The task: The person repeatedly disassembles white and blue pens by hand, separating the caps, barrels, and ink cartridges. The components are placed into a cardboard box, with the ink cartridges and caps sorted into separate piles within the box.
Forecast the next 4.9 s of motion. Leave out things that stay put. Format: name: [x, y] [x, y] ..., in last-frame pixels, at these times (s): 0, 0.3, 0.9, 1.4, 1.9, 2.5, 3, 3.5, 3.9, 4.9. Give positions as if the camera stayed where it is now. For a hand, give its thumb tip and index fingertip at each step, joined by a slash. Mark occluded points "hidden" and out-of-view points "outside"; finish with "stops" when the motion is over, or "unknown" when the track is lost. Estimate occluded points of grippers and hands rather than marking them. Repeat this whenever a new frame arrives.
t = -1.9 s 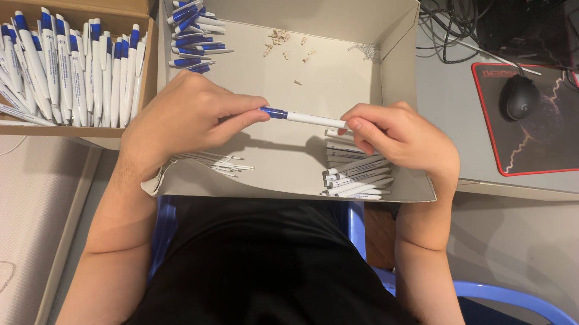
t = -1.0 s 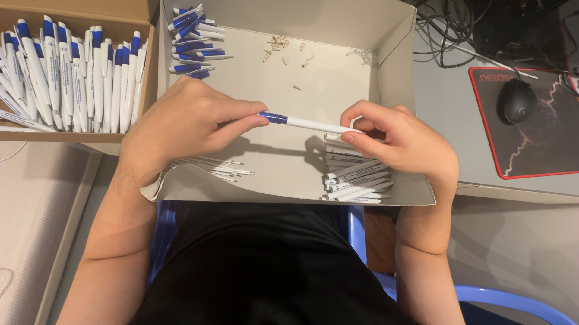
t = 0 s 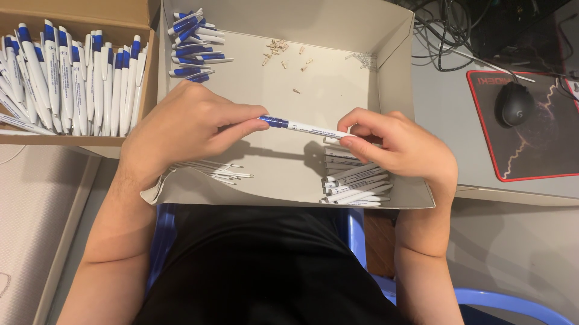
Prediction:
white pen barrel: [323, 132] [323, 132] [323, 133] [325, 132] [340, 120] [356, 123] [347, 133] [343, 137] stops
blue pen cap with white clip: [272, 122] [273, 122] [273, 122] [274, 120] [259, 95] [269, 33] [241, 12] [193, 33] hidden hidden
left hand: [261, 121]/[258, 128] [260, 121]/[261, 126] [261, 121]/[261, 127] [261, 120]/[261, 125] [246, 98]/[253, 87] [257, 34]/[262, 25] [223, 10]/[232, 8] [186, 27]/[163, 28] [236, 73]/[238, 57] [297, 145]/[284, 144]
right hand: [345, 140]/[345, 139] [351, 133]/[342, 139] [349, 136]/[341, 142] [344, 139]/[348, 137] [360, 129]/[361, 130] [375, 130]/[375, 131] [363, 139]/[363, 136] [361, 142]/[360, 139] stops

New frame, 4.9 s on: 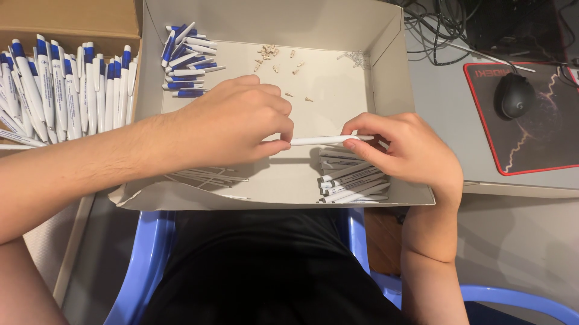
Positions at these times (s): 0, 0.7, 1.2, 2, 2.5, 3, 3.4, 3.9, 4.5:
white pen barrel: [332, 140] [338, 134] [343, 128] [351, 168] [351, 178] [356, 189] stops
thin white ink cartridge: [290, 143] [285, 132] [251, 131] [241, 125] [253, 133] [265, 142] [271, 145] [225, 145] [210, 166]
small metal spring: hidden hidden [291, 129] [284, 123] [295, 132] [304, 143] [312, 146] [347, 73] hidden
left hand: [288, 146]/[275, 145] [248, 130]/[242, 135] [200, 132]/[201, 137] [189, 128]/[185, 134] [205, 132]/[198, 137] [220, 140]/[215, 144] [225, 143]/[222, 146] [194, 146]/[188, 143] [159, 145]/[129, 160]
right hand: [348, 143]/[348, 140] [355, 138]/[354, 137] [361, 132]/[361, 132] [366, 172]/[384, 172] [369, 182]/[386, 179] [337, 163]/[340, 141] [322, 149]/[323, 146] [361, 77]/[352, 77] [383, 43]/[389, 58]

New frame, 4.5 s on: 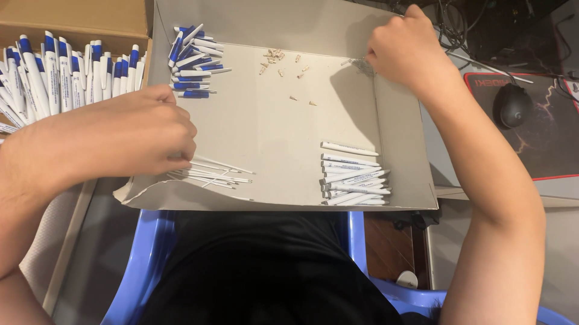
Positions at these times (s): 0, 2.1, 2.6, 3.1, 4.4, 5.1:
white pen barrel: hidden hidden [307, 117] [313, 131] [320, 142] [320, 144]
blue pen cap with white clip: hidden hidden [254, 109] [261, 128] [271, 140] [273, 140]
right hand: [388, 50]/[395, 65] [354, 128]/[347, 130] [340, 162]/[331, 99] [344, 141]/[339, 140] [336, 148]/[334, 152] [342, 147]/[344, 161]

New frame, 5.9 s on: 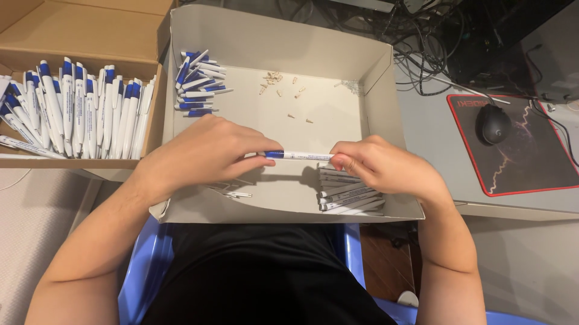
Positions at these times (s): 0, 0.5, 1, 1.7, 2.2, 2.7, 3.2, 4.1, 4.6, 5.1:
blue pen cap with white clip: [272, 154] [274, 155] [265, 145] [263, 151] [263, 156] stops
left hand: [272, 162]/[277, 153] [270, 158]/[255, 167] [263, 151]/[270, 147] [258, 159]/[271, 149] [259, 162]/[272, 154] stops
right hand: [337, 156]/[343, 172] [338, 156]/[340, 172] [336, 154]/[328, 165] [338, 153]/[329, 167] [339, 158]/[331, 164] [339, 153]/[333, 169] [338, 155]/[334, 170] [337, 162]/[332, 166] [338, 159]/[331, 168] [338, 156]/[332, 171]

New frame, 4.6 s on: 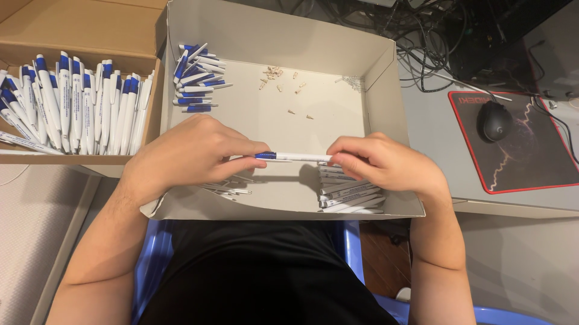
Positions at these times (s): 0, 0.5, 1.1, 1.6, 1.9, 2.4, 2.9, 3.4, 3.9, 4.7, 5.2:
white pen barrel: [310, 157] [311, 158] [312, 157] [311, 157] [312, 159] [312, 159] [313, 159] [313, 161] [312, 162] [319, 157] [321, 151]

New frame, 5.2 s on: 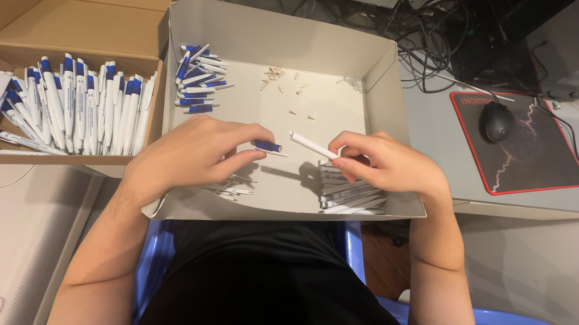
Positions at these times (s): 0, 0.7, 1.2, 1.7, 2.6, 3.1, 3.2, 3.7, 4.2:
white pen barrel: [322, 151] [325, 152] [322, 159] [320, 160] [319, 162] [322, 162] [325, 155] [328, 149] [339, 149]
right hand: [341, 162]/[330, 164] [340, 162]/[339, 163] [339, 167]/[338, 168] [338, 168]/[335, 169] [338, 168]/[335, 169] [341, 167]/[338, 165] [343, 160]/[341, 158] [342, 146]/[342, 145] [354, 147]/[354, 148]

